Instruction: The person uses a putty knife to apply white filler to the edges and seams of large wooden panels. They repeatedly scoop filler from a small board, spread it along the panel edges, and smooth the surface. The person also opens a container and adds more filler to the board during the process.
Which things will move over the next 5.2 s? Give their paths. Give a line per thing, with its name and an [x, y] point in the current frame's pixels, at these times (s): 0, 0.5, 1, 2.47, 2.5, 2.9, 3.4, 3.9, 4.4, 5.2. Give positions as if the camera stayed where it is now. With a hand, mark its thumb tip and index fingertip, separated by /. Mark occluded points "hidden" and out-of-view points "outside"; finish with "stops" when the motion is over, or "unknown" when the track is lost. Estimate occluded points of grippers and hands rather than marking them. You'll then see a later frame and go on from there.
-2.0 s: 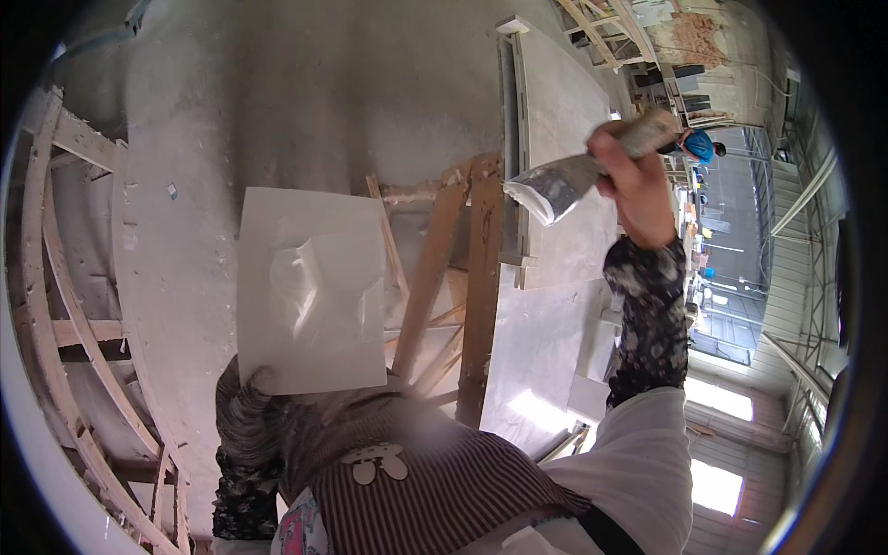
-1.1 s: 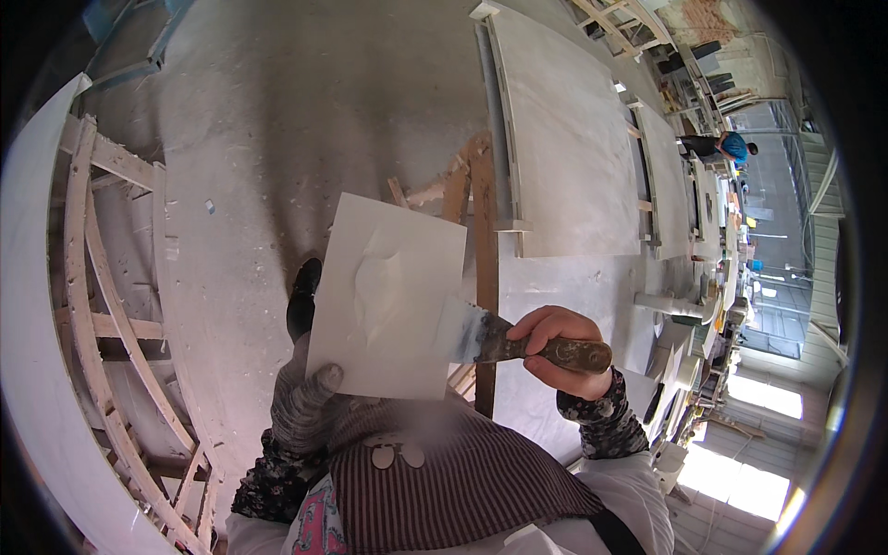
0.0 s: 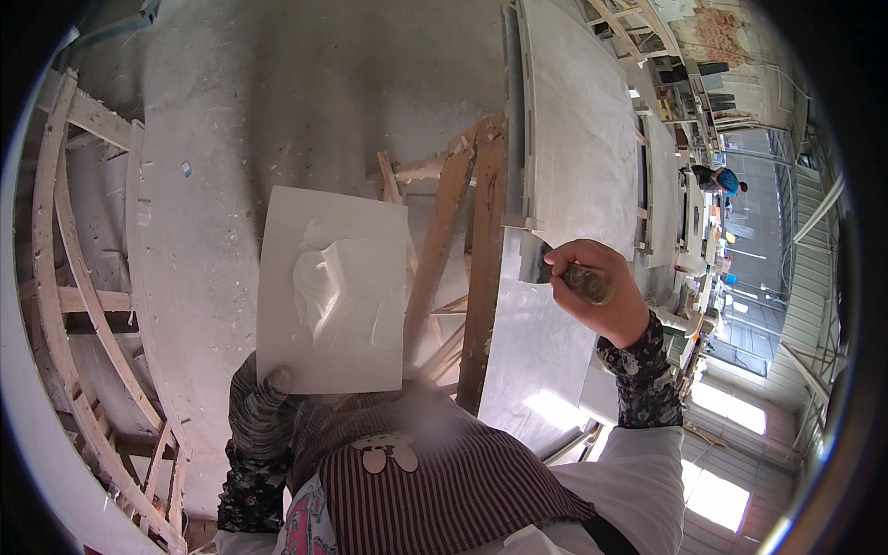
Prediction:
small white filler board: [332, 291] [364, 292] [499, 328] [566, 83] [566, 83] [560, 85] [565, 86] [558, 74] [580, 120] [624, 233]
wooden-handled putty knife: [558, 268] [632, 325] [569, 386] [506, 313] [506, 314] [517, 310] [555, 331] [568, 295] [626, 339] [654, 321]
left hand: [279, 369]/[292, 342] [308, 377]/[314, 340] [439, 414]/[425, 360] [575, 16]/[545, 23] [575, 15]/[547, 22] [572, 9]/[547, 24] [578, 13]/[552, 25] [571, 4]/[543, 16] [584, 49]/[565, 63] [641, 205]/[603, 195]
right hand: [561, 284]/[562, 274] [646, 359]/[657, 336] [563, 415]/[584, 401] [519, 312]/[510, 303] [519, 310]/[509, 302] [529, 299]/[521, 296] [570, 320]/[560, 318] [577, 285]/[570, 285] [636, 333]/[635, 326] [643, 329]/[662, 324]

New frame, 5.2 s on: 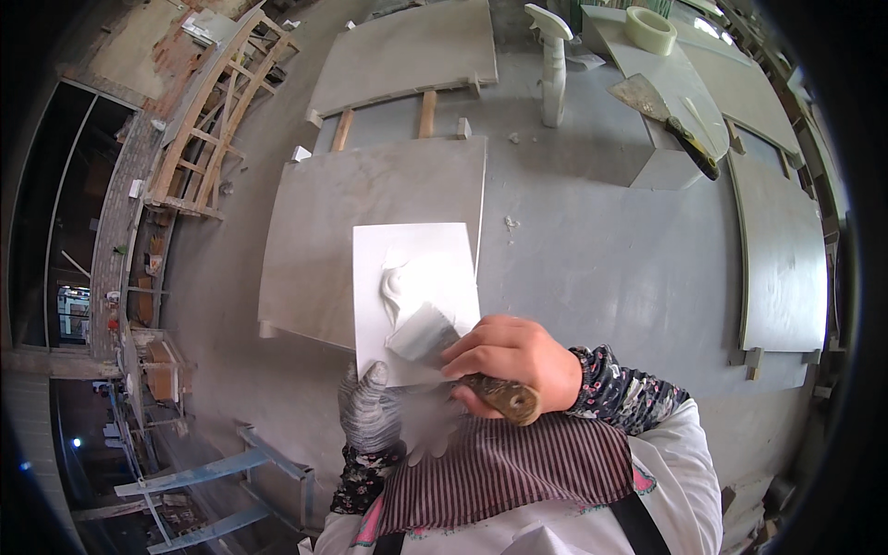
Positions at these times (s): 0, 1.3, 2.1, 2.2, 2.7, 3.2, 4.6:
small white filler board: [415, 301] [373, 298] [368, 299] [368, 297] [362, 298] [367, 300] [490, 345]
wooden-handled putty knife: [462, 366] [512, 240] [512, 182] [506, 182] [528, 166] [523, 227] [581, 431]
left hand: [370, 365]/[385, 345] [333, 351]/[335, 331] [326, 354]/[328, 334] [327, 352]/[330, 333] [324, 350]/[322, 332] [325, 355]/[325, 330] [427, 379]/[443, 360]
right hand: [463, 392]/[456, 374] [504, 230]/[505, 231] [499, 176]/[502, 179] [502, 170]/[502, 174] [536, 161]/[527, 158] [528, 220]/[519, 217] [584, 445]/[590, 437]

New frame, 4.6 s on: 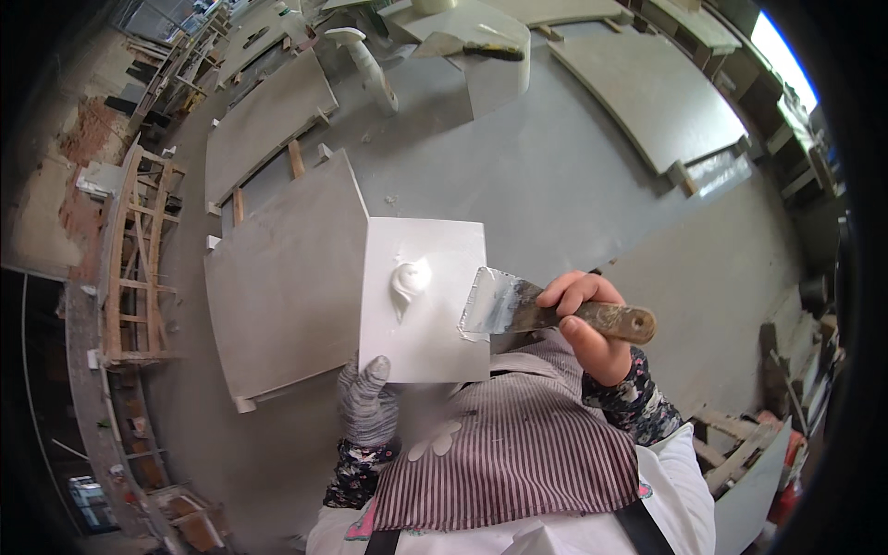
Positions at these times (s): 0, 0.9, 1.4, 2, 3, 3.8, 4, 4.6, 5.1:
small white filler board: [423, 300] [542, 192] [525, 190] [524, 184] [523, 181] stops
wooden-handled putty knife: [552, 312] [643, 109] [571, 29] [553, 32] [594, 65] [643, 94] [654, 120] [665, 154] [652, 101]
left hand: [379, 359]/[392, 340] [543, 235]/[533, 231] [533, 231]/[528, 228] [524, 232]/[535, 221] [522, 232]/[535, 218] [516, 232]/[534, 216] [515, 229]/[533, 212] [515, 223]/[528, 209] [511, 224]/[525, 210]
right hand: [565, 324]/[566, 313] [643, 113]/[641, 108] [569, 31]/[568, 25] [550, 35]/[549, 33] [594, 68]/[591, 61] [647, 101]/[639, 90] [658, 130]/[652, 119] [670, 160]/[664, 152] [655, 106]/[650, 100]

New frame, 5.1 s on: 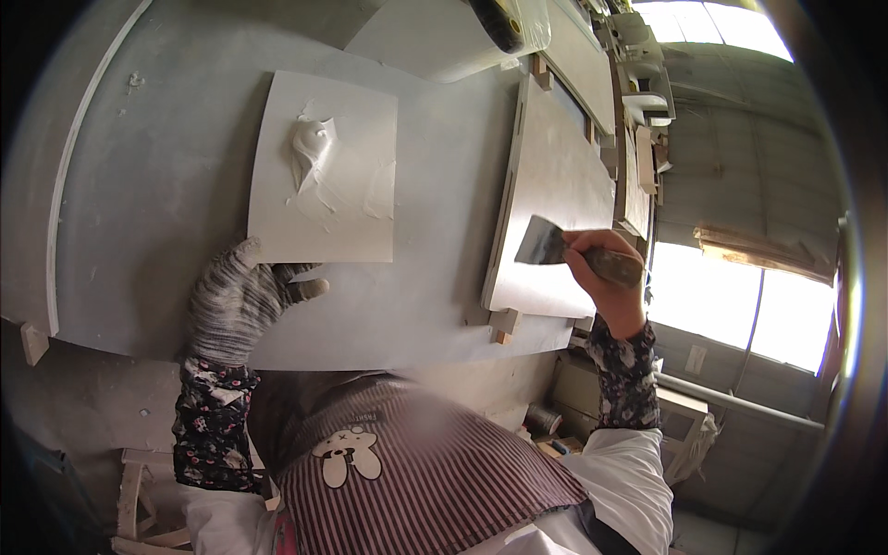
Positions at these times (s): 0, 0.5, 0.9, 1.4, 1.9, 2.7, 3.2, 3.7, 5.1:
small white filler board: [325, 171] [322, 167] [321, 165] [318, 163] [316, 161] [317, 160] [316, 158] [315, 158] [199, 184]
wooden-handled putty knife: [573, 250] [540, 214] [576, 204] [561, 93] [536, 123] [497, 207] [376, 216] [400, 242] [414, 305]
left hand: [250, 236]/[290, 220] [247, 237]/[290, 220] [246, 233]/[291, 221] [251, 237]/[293, 223] [247, 233]/[291, 218] [254, 226]/[289, 218] [252, 230]/[287, 214] [247, 225]/[276, 210] [181, 229]/[206, 199]
right hand: [570, 256]/[574, 247] [537, 215]/[539, 212] [572, 203]/[577, 196] [545, 69]/[560, 83] [520, 98]/[536, 100] [542, 246]/[513, 203] [376, 234]/[380, 219] [400, 258]/[402, 244] [422, 309]/[405, 308]

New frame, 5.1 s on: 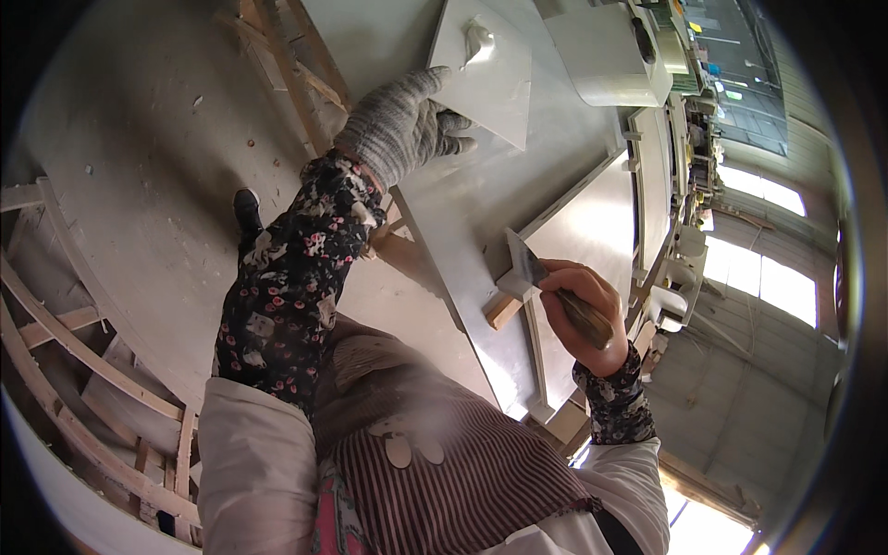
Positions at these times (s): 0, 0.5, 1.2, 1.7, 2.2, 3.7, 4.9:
small white filler board: [483, 67] [480, 68] [482, 67] [481, 67] [476, 58] [430, 444] [396, 438]
wooden-handled putty knife: [555, 287] [557, 280] [566, 354] [562, 337] [614, 373] [576, 398] [579, 405]
left hand: [440, 70]/[453, 79] [444, 67]/[455, 79] [429, 60]/[442, 71] [430, 62]/[441, 72] [426, 63]/[433, 65] [432, 493]/[409, 459] [391, 487]/[380, 460]
right hand: [553, 296]/[550, 284] [560, 288]/[557, 275] [564, 364]/[564, 356] [560, 344]/[561, 335] [611, 379]/[617, 372] [571, 400]/[576, 394] [577, 406]/[578, 403]

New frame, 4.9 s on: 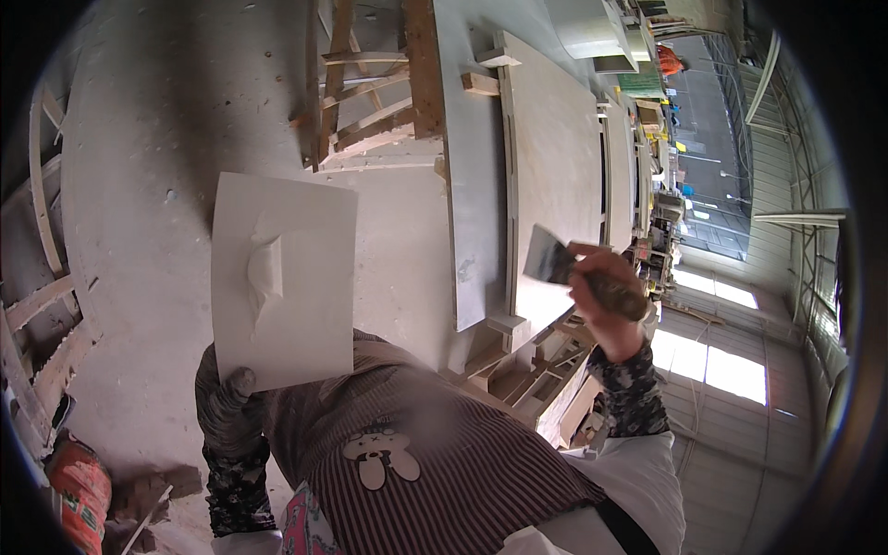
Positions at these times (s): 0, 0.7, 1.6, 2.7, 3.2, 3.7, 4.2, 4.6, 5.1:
small white filler board: [283, 280] [297, 292] [316, 330] [310, 333] [313, 332] [422, 340] [507, 378] [568, 368] [581, 322]
wooden-handled putty knife: [580, 271] [543, 306] [528, 386] [531, 377] [549, 377] [580, 410] [570, 413] [584, 382] [613, 348]
left hand: [238, 371]/[241, 337] [251, 384]/[249, 344] [266, 413]/[259, 371] [266, 421]/[256, 378] [268, 420]/[258, 374] [354, 431]/[355, 376] [451, 466]/[437, 403] [546, 424]/[534, 385] [578, 356]/[560, 327]
right hand: [577, 277]/[579, 262] [543, 317]/[544, 304] [525, 394]/[528, 386] [529, 384]/[531, 377] [546, 380]/[550, 374] [584, 420]/[591, 402] [566, 428]/[579, 406] [578, 386]/[590, 379] [615, 348]/[617, 342]

